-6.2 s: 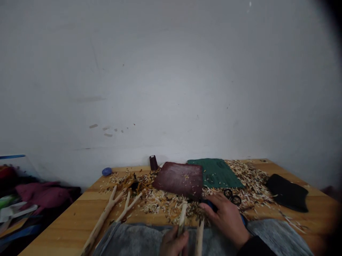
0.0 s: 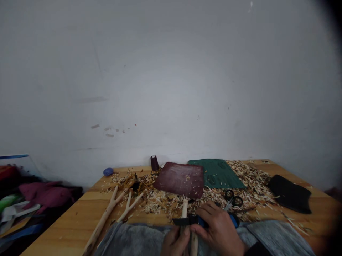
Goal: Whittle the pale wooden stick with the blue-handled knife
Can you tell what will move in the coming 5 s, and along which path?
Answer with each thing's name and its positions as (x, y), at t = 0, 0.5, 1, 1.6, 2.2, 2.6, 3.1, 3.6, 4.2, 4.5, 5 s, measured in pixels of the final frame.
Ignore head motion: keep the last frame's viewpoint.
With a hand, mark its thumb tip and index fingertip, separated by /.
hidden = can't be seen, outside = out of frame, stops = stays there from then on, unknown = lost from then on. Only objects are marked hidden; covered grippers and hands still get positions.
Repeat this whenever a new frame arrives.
pale forked wooden stick: (183, 228) (184, 228) (185, 228) (185, 228) (184, 229) (184, 227) (186, 233) (186, 230) (186, 229) (190, 236) (189, 233)
blue-handled knife: (200, 221) (201, 218) (206, 214) (216, 203) (204, 207) (198, 223) (207, 216) (204, 222) (203, 219) (209, 216) (205, 223)
right hand: (190, 226)/(194, 219) (194, 224)/(196, 215) (198, 217)/(200, 212) (204, 202)/(207, 201) (197, 209)/(201, 205) (189, 225)/(194, 222) (199, 216)/(201, 212) (196, 223)/(199, 215) (195, 220)/(197, 214) (199, 216)/(202, 210) (195, 224)/(201, 221)

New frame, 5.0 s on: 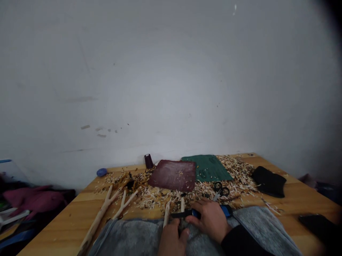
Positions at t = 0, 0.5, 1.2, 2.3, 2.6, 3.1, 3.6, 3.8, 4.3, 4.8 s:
blue-handled knife: (195, 213) (201, 206) (197, 210) (205, 204) (200, 212) (198, 211) (196, 215) (200, 207) (197, 210) (196, 210)
left hand: (187, 229)/(187, 227) (185, 233)/(185, 232) (185, 234)/(186, 230) (187, 237)/(184, 226) (187, 238)/(185, 226) (186, 237)/(186, 229) (186, 235)/(185, 228) (185, 234)/(186, 227) (181, 223)/(181, 224) (183, 222)/(184, 222)
right hand: (186, 215)/(192, 212) (194, 206)/(197, 202) (191, 210)/(195, 206) (197, 204)/(201, 202) (190, 212)/(194, 206) (190, 212)/(194, 207) (186, 220)/(192, 216) (195, 207)/(198, 204) (189, 210)/(191, 205) (188, 212)/(191, 203)

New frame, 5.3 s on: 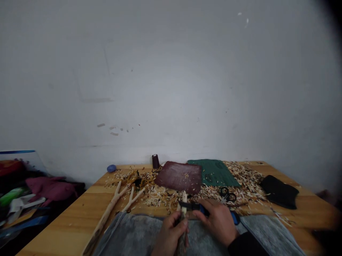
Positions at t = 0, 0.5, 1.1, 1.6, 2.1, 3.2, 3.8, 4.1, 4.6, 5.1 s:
blue-handled knife: (203, 209) (206, 207) (210, 204) (211, 203) (202, 210) (199, 217) (200, 217) (199, 216) (208, 206) (199, 217)
left hand: (188, 218)/(188, 219) (189, 218)/(189, 221) (188, 217)/(190, 221) (188, 217)/(190, 220) (187, 216)/(186, 222) (187, 220)/(188, 227) (189, 219)/(186, 225) (188, 218)/(187, 224) (187, 218)/(188, 220) (187, 217)/(186, 223)
right hand: (195, 208)/(197, 204) (196, 208)/(198, 203) (201, 202)/(204, 199) (201, 201)/(205, 198) (195, 211)/(197, 204) (190, 221)/(192, 214) (190, 221)/(193, 215) (190, 219)/(193, 212) (200, 203)/(202, 200) (189, 218)/(193, 216)

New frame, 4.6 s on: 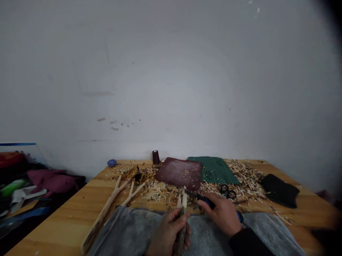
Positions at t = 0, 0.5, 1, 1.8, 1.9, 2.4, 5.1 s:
blue-handled knife: (208, 203) (198, 213) (199, 210) (200, 211) (199, 212) stops
left hand: (187, 214)/(188, 216) (187, 213)/(186, 218) (186, 212)/(186, 217) (187, 215)/(187, 220) (187, 215)/(187, 220) (187, 217)/(186, 219) (187, 227)/(185, 227)
right hand: (200, 200)/(202, 197) (189, 214)/(193, 212) (191, 211)/(193, 207) (190, 212)/(195, 211) (190, 212)/(196, 212) stops

